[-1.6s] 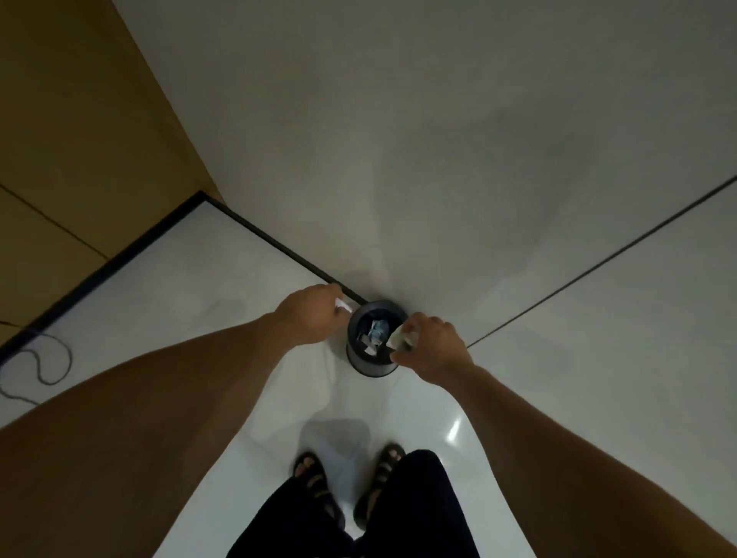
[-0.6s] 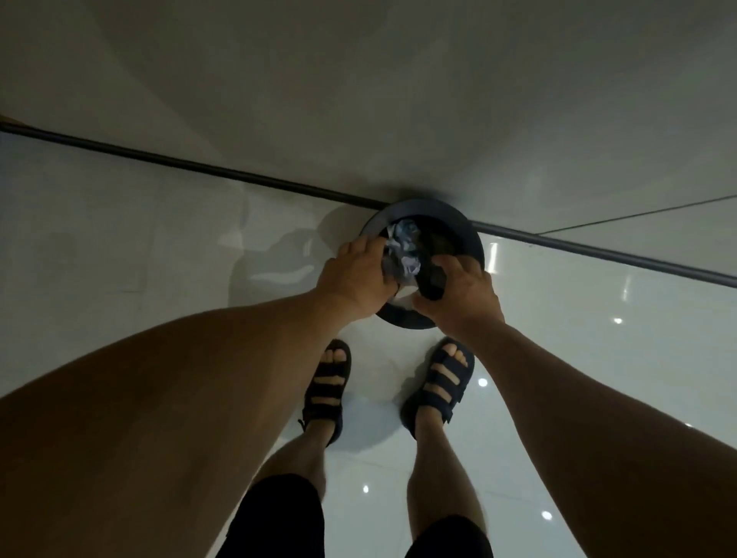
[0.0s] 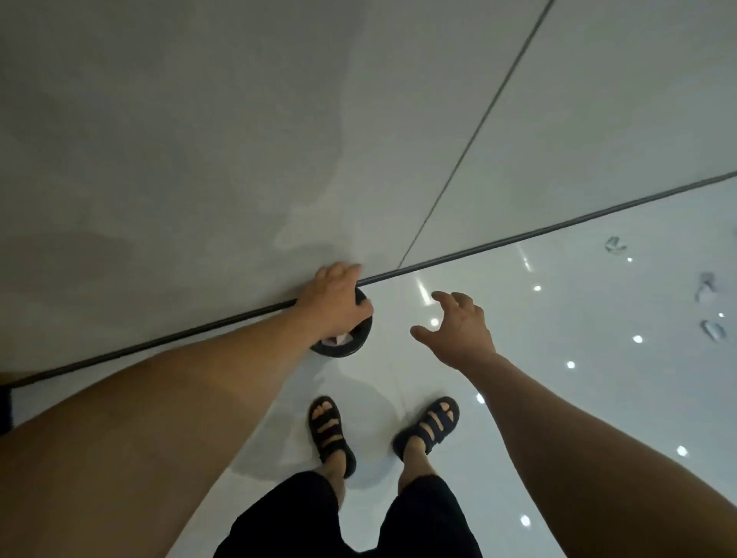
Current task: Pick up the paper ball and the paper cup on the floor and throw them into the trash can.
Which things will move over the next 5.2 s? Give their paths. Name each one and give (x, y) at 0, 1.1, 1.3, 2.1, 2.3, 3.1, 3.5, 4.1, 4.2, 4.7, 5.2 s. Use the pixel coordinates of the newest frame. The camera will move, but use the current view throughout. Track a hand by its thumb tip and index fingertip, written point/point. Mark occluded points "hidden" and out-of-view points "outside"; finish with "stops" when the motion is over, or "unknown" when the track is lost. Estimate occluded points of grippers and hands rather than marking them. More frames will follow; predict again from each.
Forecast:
flattened blue and white paper cup: (714, 330) (714, 330) (714, 330) (714, 330) (714, 330) (714, 330) (716, 329) (698, 294) (693, 293) outside outside
white paper ball: (704, 295) (704, 295) (704, 295) (704, 295) (704, 295) (704, 295) (704, 295) (704, 295) (700, 294) outside outside
left hand: (369, 299)/(358, 263) outside outside outside outside outside/(731, 311) (729, 323)/(712, 314) (704, 294)/(696, 291) (698, 293)/(690, 290) outside outside
right hand: (413, 326)/(436, 290) outside outside outside outside outside (717, 334)/(720, 323) (705, 305)/(711, 294) (706, 302)/(705, 293) outside outside

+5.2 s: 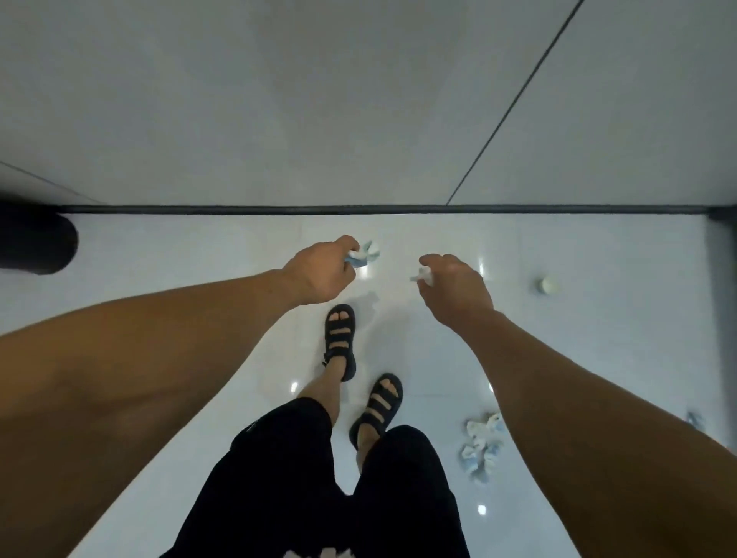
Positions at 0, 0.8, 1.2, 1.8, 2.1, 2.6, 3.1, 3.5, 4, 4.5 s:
flattened blue and white paper cup: (355, 260) outside outside outside outside outside outside outside hidden hidden
white paper ball: (423, 275) outside outside outside outside outside outside hidden hidden hidden
left hand: (348, 262)/(353, 250) outside outside outside outside outside outside outside outside outside
right hand: (422, 277)/(421, 260) outside outside outside outside outside outside outside outside outside

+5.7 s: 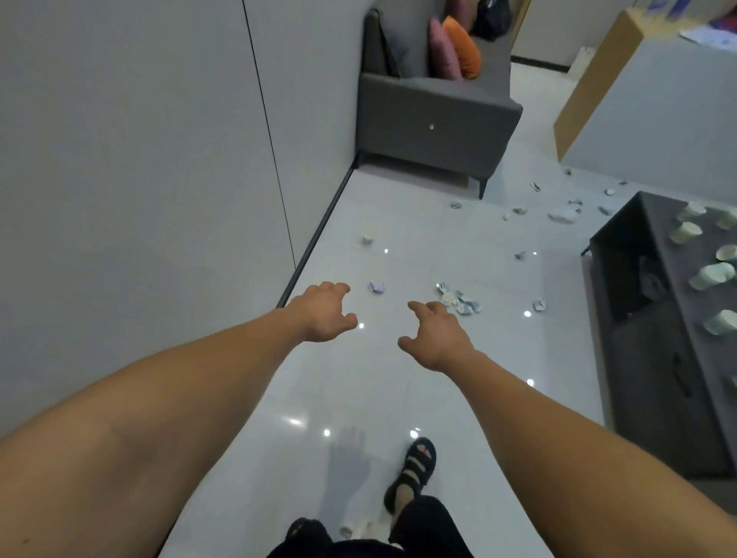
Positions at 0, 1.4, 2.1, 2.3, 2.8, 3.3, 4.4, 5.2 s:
purple paper ball: (377, 288) (377, 288) (376, 293) (371, 303) (333, 329) (322, 359) (343, 336) outside
crumpled blue and white paper cup: (302, 334) (302, 334) (302, 334) (302, 334) (302, 334) (314, 345) (330, 289) outside
left hand: (354, 315)/(344, 284) (363, 262)/(351, 261) (367, 304)/(358, 304) (372, 305)/(356, 301) (342, 322)/(328, 325) (327, 354)/(314, 359) (358, 317)/(344, 331) outside
right hand: (403, 337)/(413, 301) (385, 257)/(380, 250) (381, 296)/(371, 294) (369, 303)/(365, 299) (328, 314)/(320, 310) (319, 338)/(309, 341) (343, 279)/(317, 283) outside

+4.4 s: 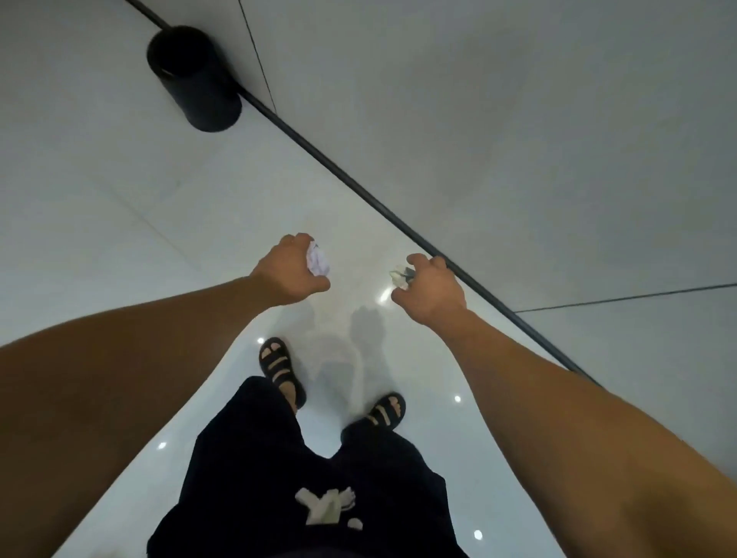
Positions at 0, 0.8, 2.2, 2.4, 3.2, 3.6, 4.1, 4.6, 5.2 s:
purple paper ball: (317, 260) outside outside outside hidden hidden hidden hidden hidden
crumpled blue and white paper cup: (403, 277) (79, 41) outside outside hidden hidden hidden hidden hidden
left hand: (327, 282)/(314, 256) outside outside outside outside outside outside outside (27, 371)/(104, 411)
right hand: (395, 288)/(409, 256) (66, 52)/(82, 17) outside outside outside outside outside outside outside

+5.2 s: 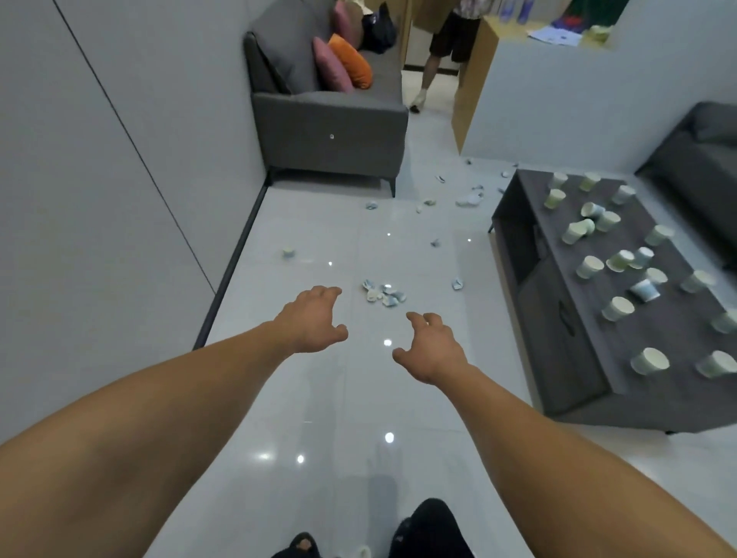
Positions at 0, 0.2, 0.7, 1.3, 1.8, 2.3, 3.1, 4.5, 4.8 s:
small crushed blue and white paper cup: (389, 301) (389, 301) (389, 301) (389, 301) (389, 301) (386, 303) (361, 303) (327, 268) (328, 360)
white crumpled tissue ball: (373, 296) (373, 296) (373, 296) (373, 296) (373, 296) (373, 296) (372, 298) (344, 237) (330, 314)
left hand: (344, 325)/(336, 285) (380, 280)/(372, 248) (411, 223)/(400, 204) (382, 225)/(374, 218) (387, 282)/(381, 276) (382, 297)/(377, 294) (361, 300)/(359, 303) (329, 261)/(323, 270) (331, 352)/(321, 363)
right hand: (397, 348)/(411, 310) (425, 303)/(436, 274) (447, 237)/(450, 219) (406, 230)/(409, 224) (394, 286)/(394, 279) (390, 300)/(389, 298) (376, 300)/(371, 296) (345, 229)/(337, 238) (331, 305)/(324, 318)

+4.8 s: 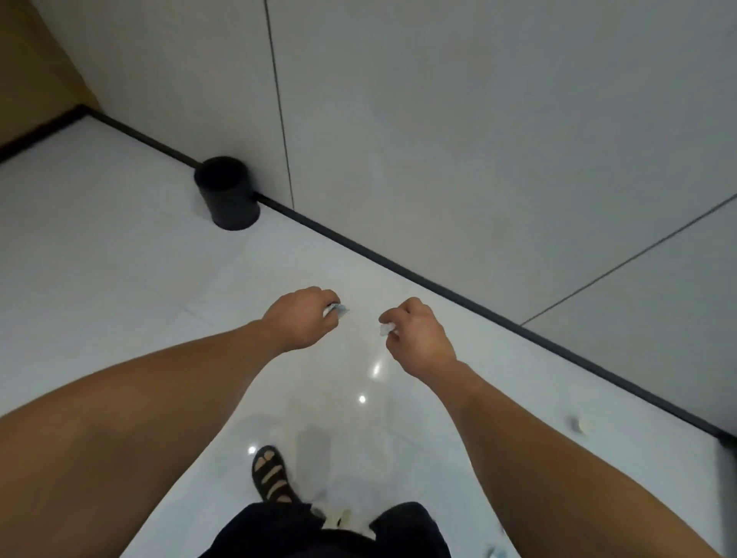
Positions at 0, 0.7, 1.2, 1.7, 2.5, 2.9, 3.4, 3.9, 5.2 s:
small crushed blue and white paper cup: (336, 309) (153, 171) (106, 91) (123, 73) (201, 158) (196, 148) hidden hidden hidden
white crumpled tissue ball: (387, 329) (215, 181) (148, 99) (151, 85) (208, 167) (201, 155) hidden hidden hidden
left hand: (337, 307)/(336, 301) (147, 166)/(153, 165) (99, 84)/(104, 87) (119, 68)/(125, 71) (199, 163)/(202, 159) (187, 155)/(194, 147) (160, 71)/(177, 65) (158, 57)/(193, 53) (342, 379)/(398, 399)
right hand: (393, 327)/(382, 318) (214, 177)/(203, 173) (146, 92)/(138, 92) (147, 78)/(147, 78) (206, 165)/(208, 163) (201, 161)/(211, 156) (170, 80)/(194, 75) (159, 90)/(193, 91) (274, 446)/(309, 512)

